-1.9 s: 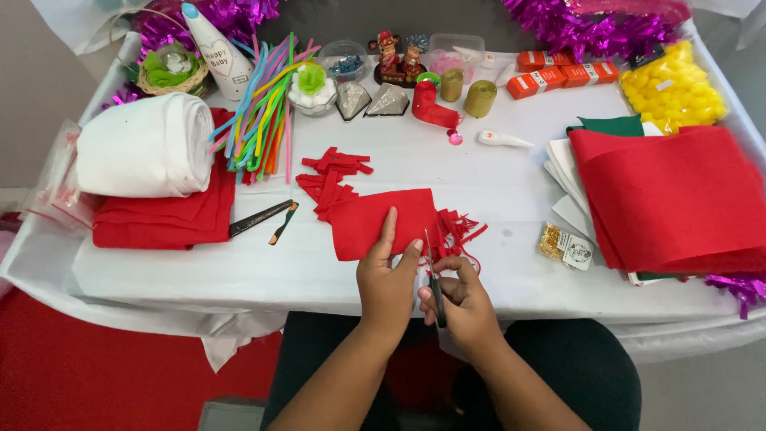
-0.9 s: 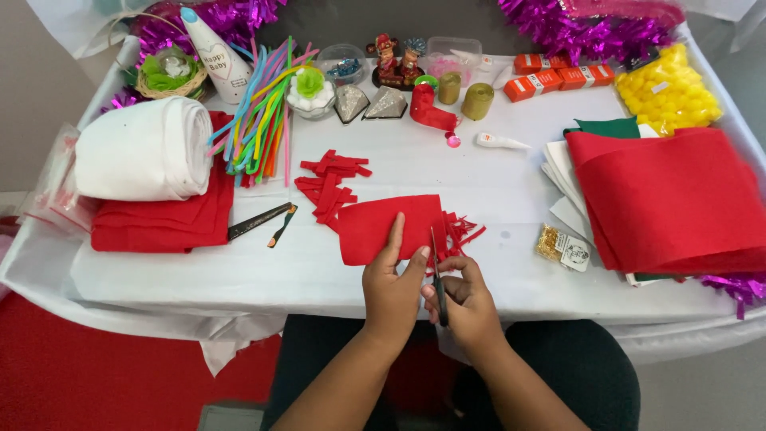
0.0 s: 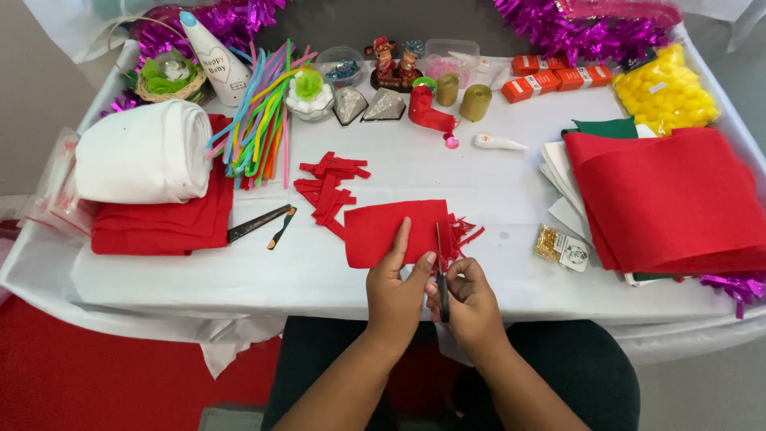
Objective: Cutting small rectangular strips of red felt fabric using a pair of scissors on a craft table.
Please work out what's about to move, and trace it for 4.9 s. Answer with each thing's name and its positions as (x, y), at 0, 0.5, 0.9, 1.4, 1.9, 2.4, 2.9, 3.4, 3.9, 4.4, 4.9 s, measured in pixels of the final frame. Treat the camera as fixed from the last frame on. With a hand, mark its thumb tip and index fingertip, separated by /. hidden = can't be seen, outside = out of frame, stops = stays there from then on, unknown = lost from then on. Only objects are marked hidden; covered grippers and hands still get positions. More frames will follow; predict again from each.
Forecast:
black-handled scissors: (442, 274) (445, 273) (451, 271) (449, 269) (457, 267) (459, 267) (458, 264) (517, 244) (510, 241) (484, 243) (488, 242)
small red felt rectangle: (396, 233) (402, 235) (408, 237) (408, 237) (415, 241) (416, 242) (413, 242) (388, 234) (385, 228) (404, 229) (423, 242)
left hand: (429, 257)/(407, 219) (427, 260)/(415, 221) (438, 266)/(424, 228) (438, 268)/(421, 230) (446, 276)/(431, 238) (445, 277)/(429, 242) (442, 278)/(427, 243) (421, 256)/(403, 221) (400, 253)/(394, 224) (415, 247)/(405, 219) (432, 259)/(433, 234)
right hand: (430, 284)/(448, 283) (432, 278)/(448, 282) (431, 274)/(448, 279) (432, 274)/(450, 278) (438, 269)/(454, 279) (441, 268)/(459, 278) (438, 266)/(457, 279) (507, 240)/(522, 244) (499, 237)/(514, 242) (464, 252)/(490, 247) (468, 252)/(490, 235)

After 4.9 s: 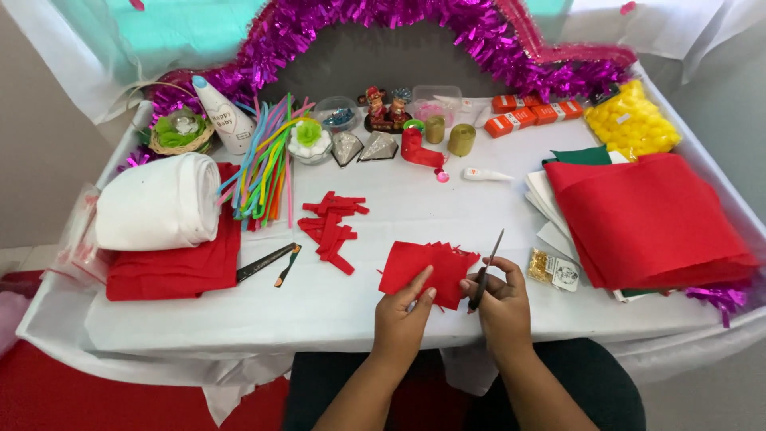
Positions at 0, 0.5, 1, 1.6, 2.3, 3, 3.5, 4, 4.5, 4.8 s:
black-handled scissors: (483, 271) (476, 260) (474, 252) (478, 272) (473, 274) (472, 275) (472, 274) (473, 276) (491, 273) (479, 278)
small red felt rectangle: (423, 274) (421, 266) (412, 262) (416, 273) (373, 263) (389, 261) (393, 263) (400, 267) (423, 288) (395, 275)
left hand: (432, 290)/(431, 266) (424, 282)/(427, 258) (412, 276)/(418, 253) (426, 296)/(419, 257) (420, 293)/(365, 257) (425, 296)/(382, 251) (424, 296)/(386, 254) (420, 298)/(393, 253) (422, 301)/(432, 282) (402, 287)/(405, 270)
right hand: (465, 281)/(485, 263) (458, 273)/(477, 258) (460, 265)/(472, 250) (461, 283)/(477, 270) (454, 285)/(470, 271) (450, 286)/(469, 271) (451, 286)/(469, 271) (452, 289)/(470, 273) (477, 272)/(490, 268) (462, 289)/(475, 273)

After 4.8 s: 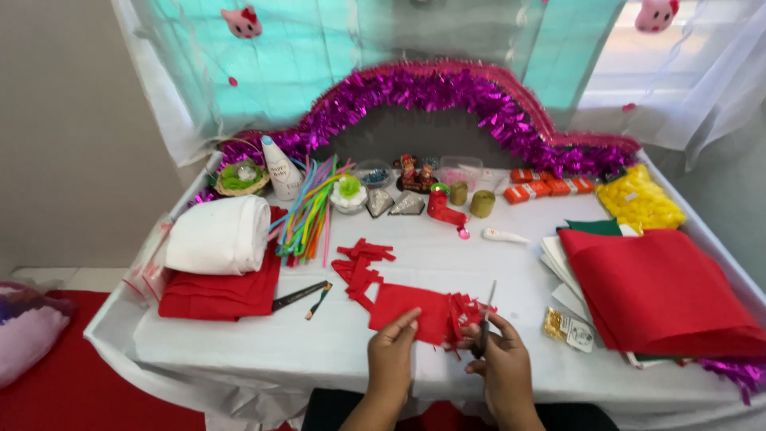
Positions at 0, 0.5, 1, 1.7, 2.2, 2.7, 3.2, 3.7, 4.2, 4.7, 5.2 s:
black-handled scissors: (486, 318) (463, 338) (481, 342) (478, 347) (476, 348) (477, 349) (476, 347) (475, 348) (477, 348) (474, 347) (461, 345)
small red felt rectangle: (409, 312) (406, 303) (407, 310) (409, 314) (408, 314) (406, 314) (419, 320) (416, 320) (422, 323) (422, 323) (392, 287)
left hand: (416, 324)/(418, 308) (418, 320)/(416, 300) (413, 329)/(400, 289) (414, 334)/(404, 294) (413, 332)/(402, 293) (412, 331)/(398, 292) (423, 338)/(413, 298) (422, 337)/(411, 296) (425, 342)/(418, 299) (426, 342)/(418, 298) (411, 304)/(374, 276)
right hand: (471, 327)/(483, 315) (452, 347)/(455, 325) (477, 360)/(473, 336) (474, 365)/(466, 340) (473, 365)/(465, 341) (475, 363)/(467, 343) (473, 361)/(465, 342) (470, 364)/(462, 340) (475, 362)/(467, 341) (470, 363)/(463, 341) (455, 355)/(459, 337)

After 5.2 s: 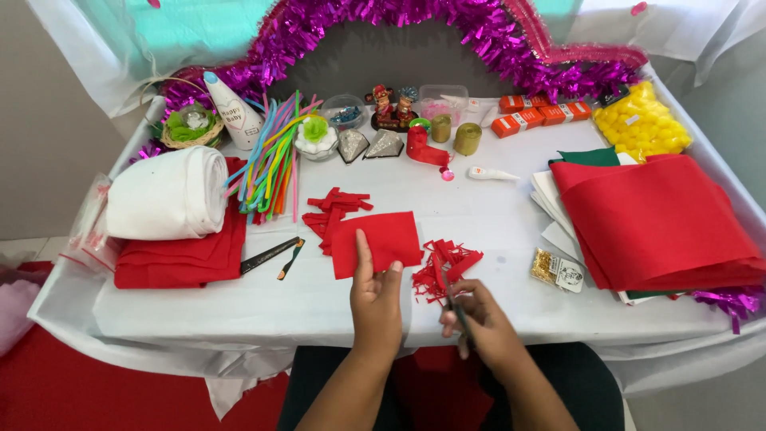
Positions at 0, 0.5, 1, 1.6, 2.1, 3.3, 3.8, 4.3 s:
black-handled scissors: (452, 303) (439, 308) (438, 307) (435, 308) (433, 306) (444, 302) stops
small red felt rectangle: (376, 244) (397, 259) (396, 259) (395, 259) (395, 257) (407, 259) (403, 268) (402, 263)
left hand: (396, 264)/(356, 232) (416, 286)/(379, 248) (418, 285)/(378, 248) (416, 285)/(378, 248) (408, 282)/(380, 247) (402, 282)/(394, 257) (402, 288)/(405, 270) (400, 284)/(402, 260)
right hand: (445, 313)/(450, 294) (430, 317)/(433, 302) (430, 315)/(434, 301) (427, 317)/(433, 300) (429, 321)/(434, 300) (435, 312)/(443, 296) (437, 323)/(441, 300) (434, 318)/(438, 299)

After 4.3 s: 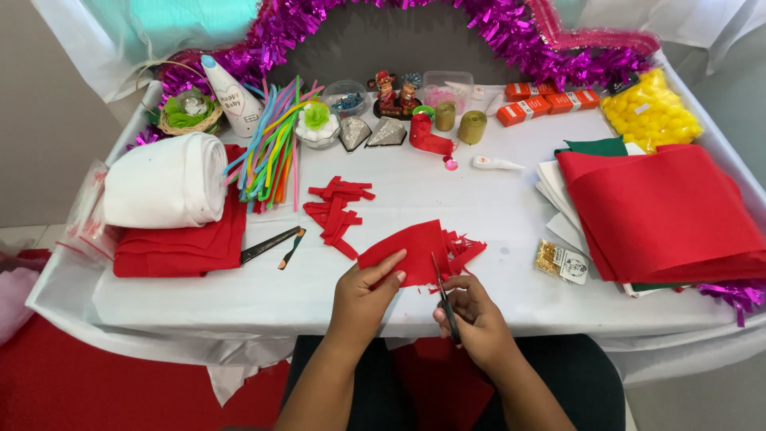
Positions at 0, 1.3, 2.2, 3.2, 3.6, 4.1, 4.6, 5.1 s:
small red felt rectangle: (403, 254) (397, 255) (401, 249) (419, 248) (417, 248) (415, 248) (410, 249) (409, 249)
left hand: (401, 275)/(404, 251) (400, 275)/(396, 248) (403, 269)/(401, 244) (418, 267)/(415, 237) (415, 267)/(411, 237) (415, 266)/(412, 237) (411, 267)/(407, 237) (409, 267)/(404, 239)

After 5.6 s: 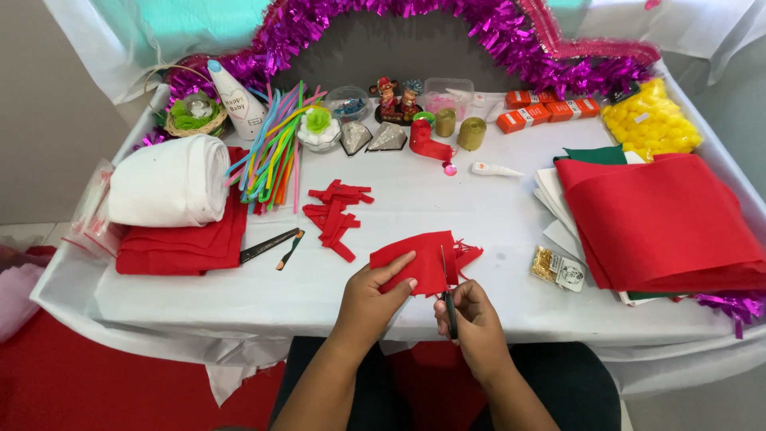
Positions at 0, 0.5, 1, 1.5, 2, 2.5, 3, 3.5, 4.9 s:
black-handled scissors: (449, 292) (448, 291) (455, 291) (453, 288) (455, 288) (441, 303) (478, 280) (496, 275) (437, 306)
small red felt rectangle: (413, 263) (413, 264) (418, 273) (416, 272) (418, 273) (385, 248) (410, 265) (413, 266) (397, 252)
left hand: (413, 281)/(413, 251) (412, 282)/(411, 252) (418, 291)/(419, 259) (417, 289)/(419, 259) (419, 291)/(420, 260) (396, 267)/(386, 239) (420, 285)/(411, 252) (418, 284)/(412, 251) (409, 271)/(397, 239)
right hand: (441, 299)/(456, 307) (442, 300)/(460, 310) (446, 297)/(464, 313) (442, 300)/(465, 315) (443, 299)/(466, 314) (429, 311)/(437, 324) (460, 296)/(486, 282) (468, 292)/(502, 271) (427, 321)/(432, 301)

